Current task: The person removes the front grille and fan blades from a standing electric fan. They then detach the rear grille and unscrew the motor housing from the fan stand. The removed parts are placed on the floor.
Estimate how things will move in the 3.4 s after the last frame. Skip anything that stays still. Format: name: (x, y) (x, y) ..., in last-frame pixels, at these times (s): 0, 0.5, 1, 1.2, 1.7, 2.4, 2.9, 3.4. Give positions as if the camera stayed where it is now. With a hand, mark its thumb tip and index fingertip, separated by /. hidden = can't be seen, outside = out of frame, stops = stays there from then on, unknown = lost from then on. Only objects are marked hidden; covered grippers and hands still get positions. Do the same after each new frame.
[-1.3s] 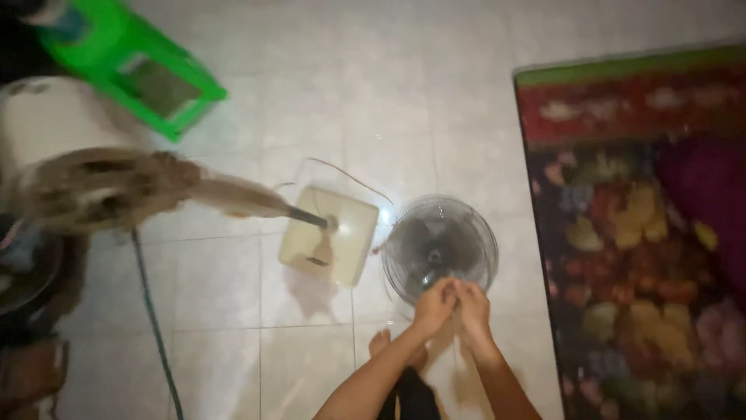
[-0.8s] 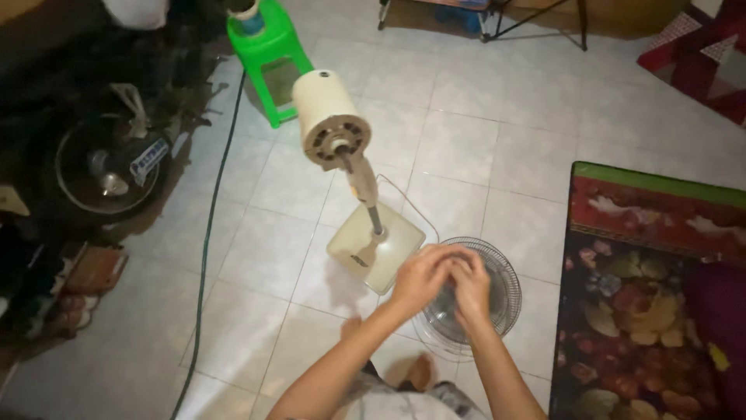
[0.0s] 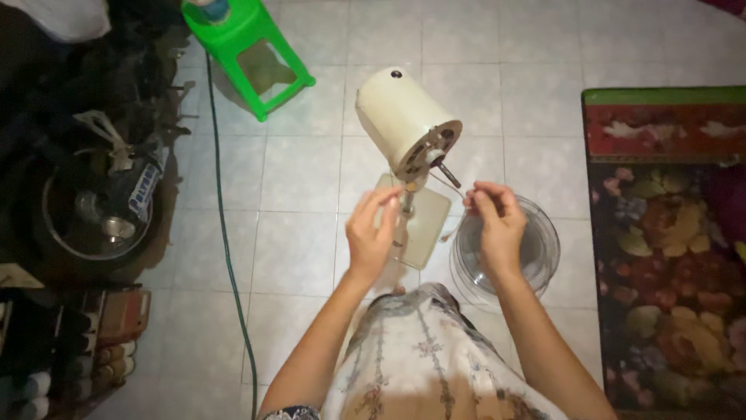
metal fan motor shaft: (449, 175) (449, 175) (444, 172) (445, 171) (445, 172) (442, 179) (430, 191) (430, 191)
left hand: (392, 199)/(397, 188) (364, 159)/(368, 144) (412, 146)/(424, 121) (410, 143)/(422, 120) (419, 144)/(428, 125) (404, 109)/(375, 74) (375, 128)/(366, 105) (443, 190)/(459, 183)
right hand: (479, 191)/(477, 185) (478, 169)/(460, 183) (450, 170)/(445, 182) (450, 167)/(444, 180) (446, 180)/(452, 182) (446, 174)/(443, 188) (506, 167)/(461, 182) (500, 225)/(484, 208)

